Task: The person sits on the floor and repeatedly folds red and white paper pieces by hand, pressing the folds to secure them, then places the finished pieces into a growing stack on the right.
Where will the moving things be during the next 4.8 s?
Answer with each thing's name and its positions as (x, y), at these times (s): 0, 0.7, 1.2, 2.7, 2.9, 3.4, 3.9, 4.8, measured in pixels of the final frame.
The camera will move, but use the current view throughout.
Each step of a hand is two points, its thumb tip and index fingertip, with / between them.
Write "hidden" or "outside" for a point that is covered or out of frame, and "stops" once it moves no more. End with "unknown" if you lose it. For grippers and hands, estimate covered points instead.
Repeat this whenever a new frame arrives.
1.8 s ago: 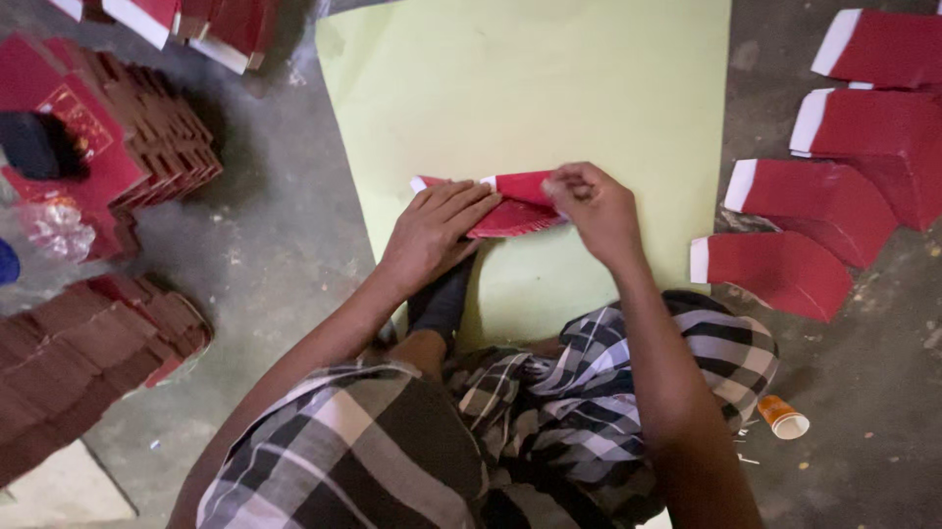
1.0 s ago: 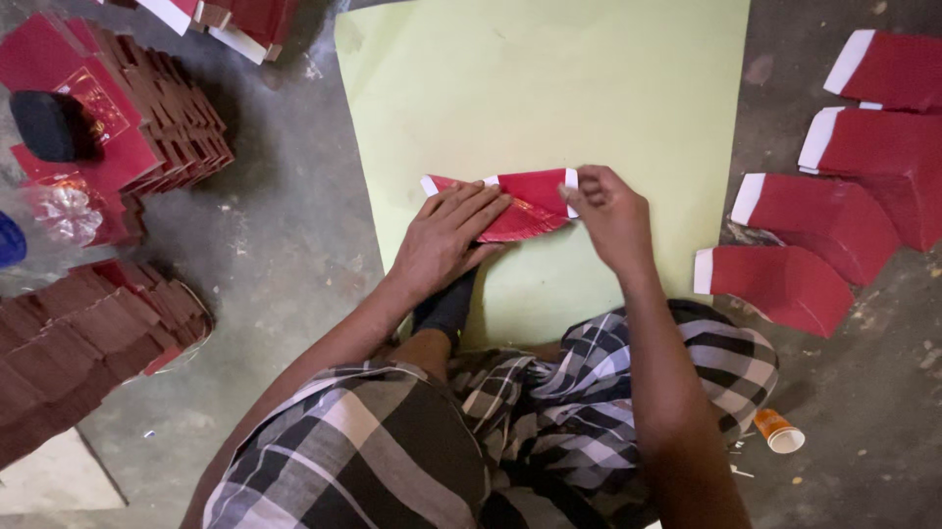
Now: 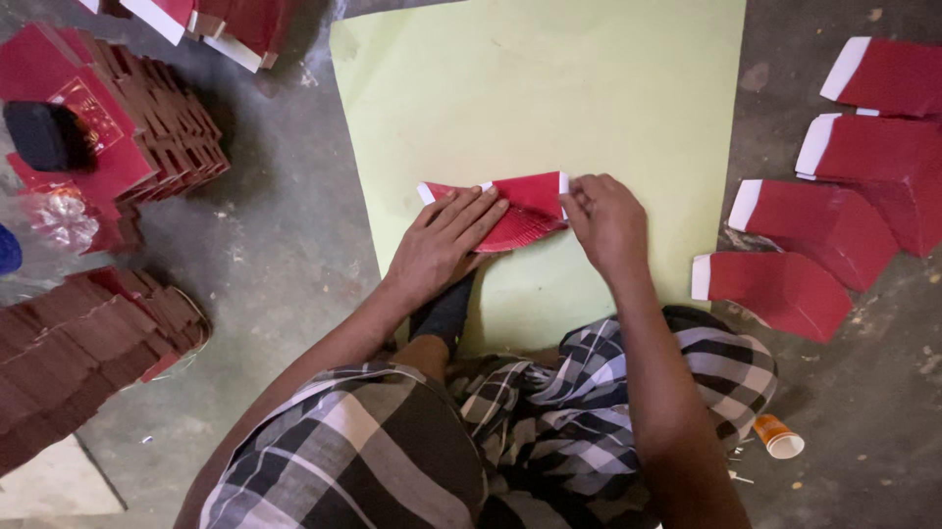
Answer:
red and white paper bundle: (515, 209) (514, 203) (514, 205) (505, 207) (506, 207) (503, 206) (504, 203) (498, 198)
left hand: (495, 251)/(503, 196) (503, 253)/(500, 194) (491, 250)/(500, 198) (496, 258)/(494, 199) (493, 260)/(493, 201) (494, 257)/(490, 195) stops
right hand: (554, 194)/(565, 181) (558, 193)/(556, 176) (550, 195)/(559, 183) (535, 197)/(542, 180) (536, 195)/(543, 179) (533, 198)/(533, 193) (537, 194)/(542, 179) (522, 197)/(528, 177)

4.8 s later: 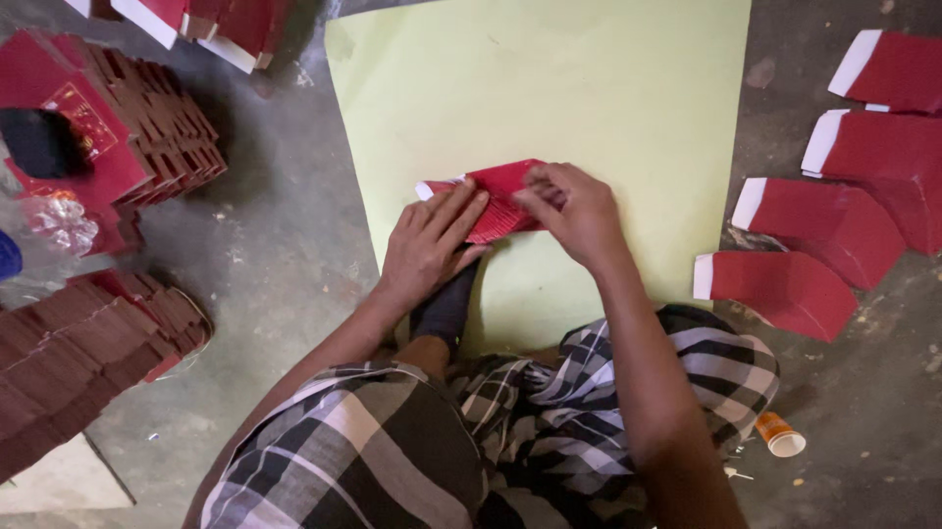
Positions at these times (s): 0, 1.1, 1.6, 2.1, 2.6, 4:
left hand: (487, 254)/(483, 199) (488, 258)/(479, 201) (488, 260)/(477, 201) (487, 258)/(476, 200) (461, 236)/(474, 200) (459, 227)/(465, 193)
right hand: (521, 199)/(528, 179) (517, 196)/(530, 176) (515, 197)/(522, 173) (514, 189)/(522, 168) (511, 187)/(519, 168) (501, 186)/(510, 166)

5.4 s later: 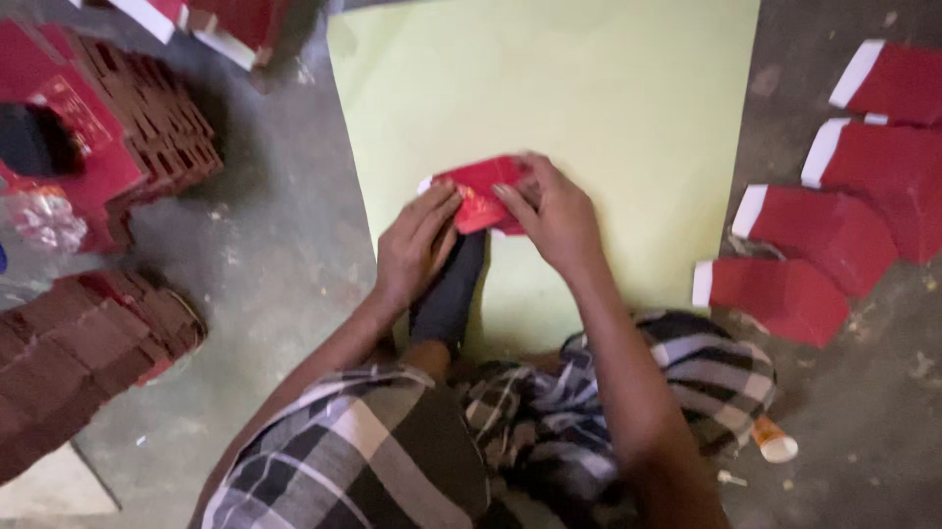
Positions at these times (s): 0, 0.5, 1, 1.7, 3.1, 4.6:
red and white paper bundle: (483, 194) (482, 193) (481, 191) (485, 182) (480, 190) (510, 191)
left hand: (459, 224)/(462, 188) (460, 222)/(458, 191) (461, 220)/(454, 188) (448, 218)/(456, 175) (450, 219)/(452, 180) (509, 205)/(498, 153)
right hand: (508, 191)/(518, 179) (499, 191)/(509, 167) (499, 186)/(510, 170) (501, 181)/(496, 183) (493, 185)/(505, 169) (522, 207)/(544, 229)

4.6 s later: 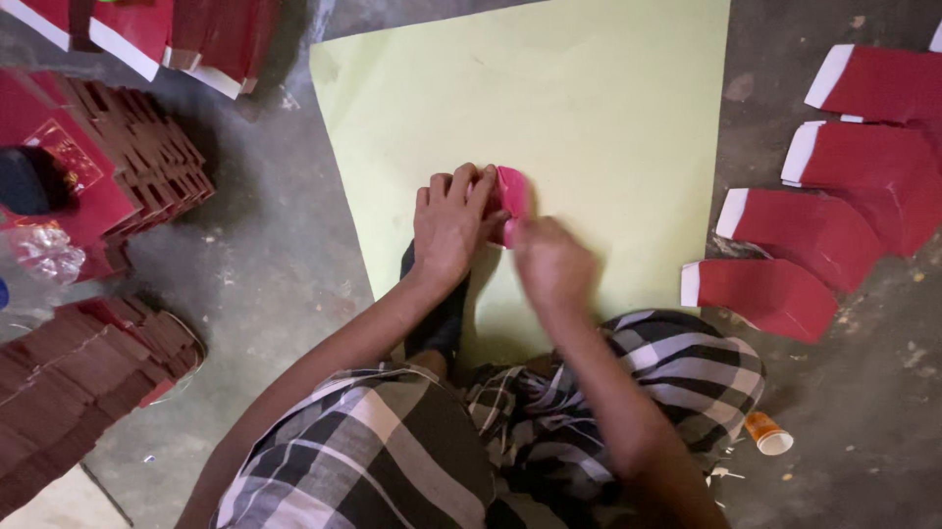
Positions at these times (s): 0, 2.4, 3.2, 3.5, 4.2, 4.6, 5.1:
red and white paper bundle: (503, 203) (523, 159) (473, 173) (439, 182) stops
red and white paper bundle: hidden hidden (462, 186) (453, 138) (408, 125) (424, 112) (441, 152)
right hand: (515, 219)/(537, 239) (563, 175)/(561, 165) (472, 194)/(466, 164) (494, 209)/(579, 152) (454, 251)/(450, 231) (455, 263)/(452, 249) (460, 178)/(477, 156)

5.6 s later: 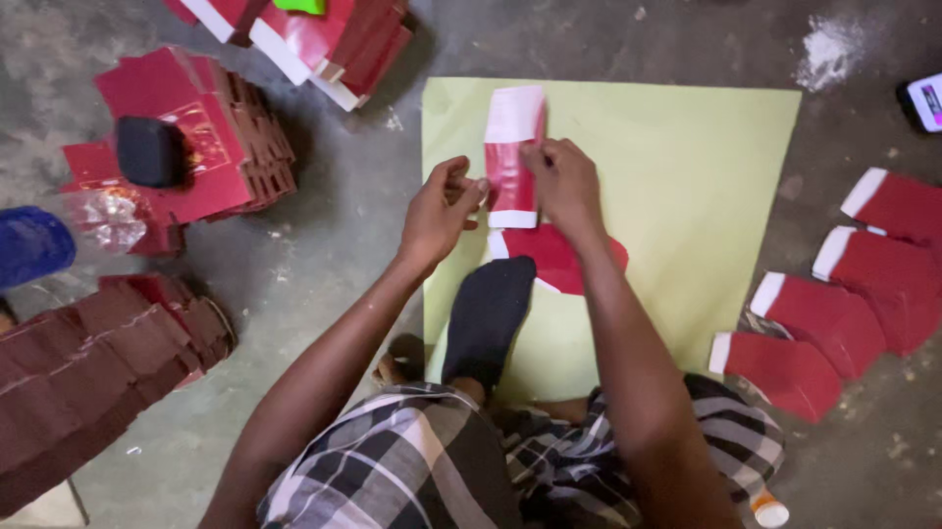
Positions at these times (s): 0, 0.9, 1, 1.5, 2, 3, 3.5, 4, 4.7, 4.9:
red and white paper bundle: (514, 159) (514, 186) (530, 213) (569, 240) (565, 260) (565, 265) (562, 256) (516, 230) (525, 231) (524, 235)
left hand: (486, 188)/(473, 168) (502, 210)/(506, 191) (514, 219)/(525, 205) (540, 263)/(549, 265) (543, 272)/(553, 268) (543, 275)/(549, 264) (544, 265)/(547, 247) (494, 226)/(495, 219) (494, 227)/(498, 206) (493, 229)/(503, 195)
right hand: (528, 148)/(535, 163) (527, 202)/(527, 213) (544, 217)/(548, 227) (572, 258)/(580, 277) (571, 278)/(574, 271) (563, 277)/(567, 276) (589, 259)/(594, 283) (577, 262)/(578, 246) (574, 256)/(571, 243) (574, 252)/(569, 238)

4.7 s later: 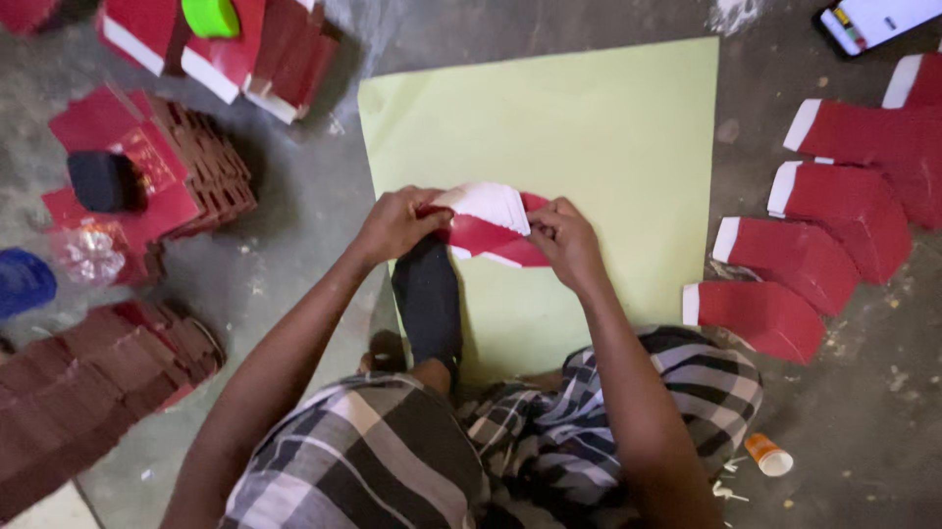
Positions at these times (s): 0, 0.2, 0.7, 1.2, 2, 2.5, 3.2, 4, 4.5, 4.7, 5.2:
left hand: (447, 221)/(451, 201) (447, 223)/(453, 190) (461, 276)/(465, 224) (465, 277)/(464, 221) (464, 272)/(463, 216) (462, 271)/(461, 219) (460, 271)/(460, 223) (460, 273)/(457, 221) stops
right hand: (532, 237)/(527, 224) (531, 233)/(524, 220) (518, 216)/(517, 207) (506, 215)/(514, 199) (517, 212)/(514, 213) (513, 212)/(520, 202) (511, 214)/(517, 198) (505, 209)/(514, 195) (503, 214)/(513, 199) (504, 217)/(513, 199) (493, 209)/(502, 196)

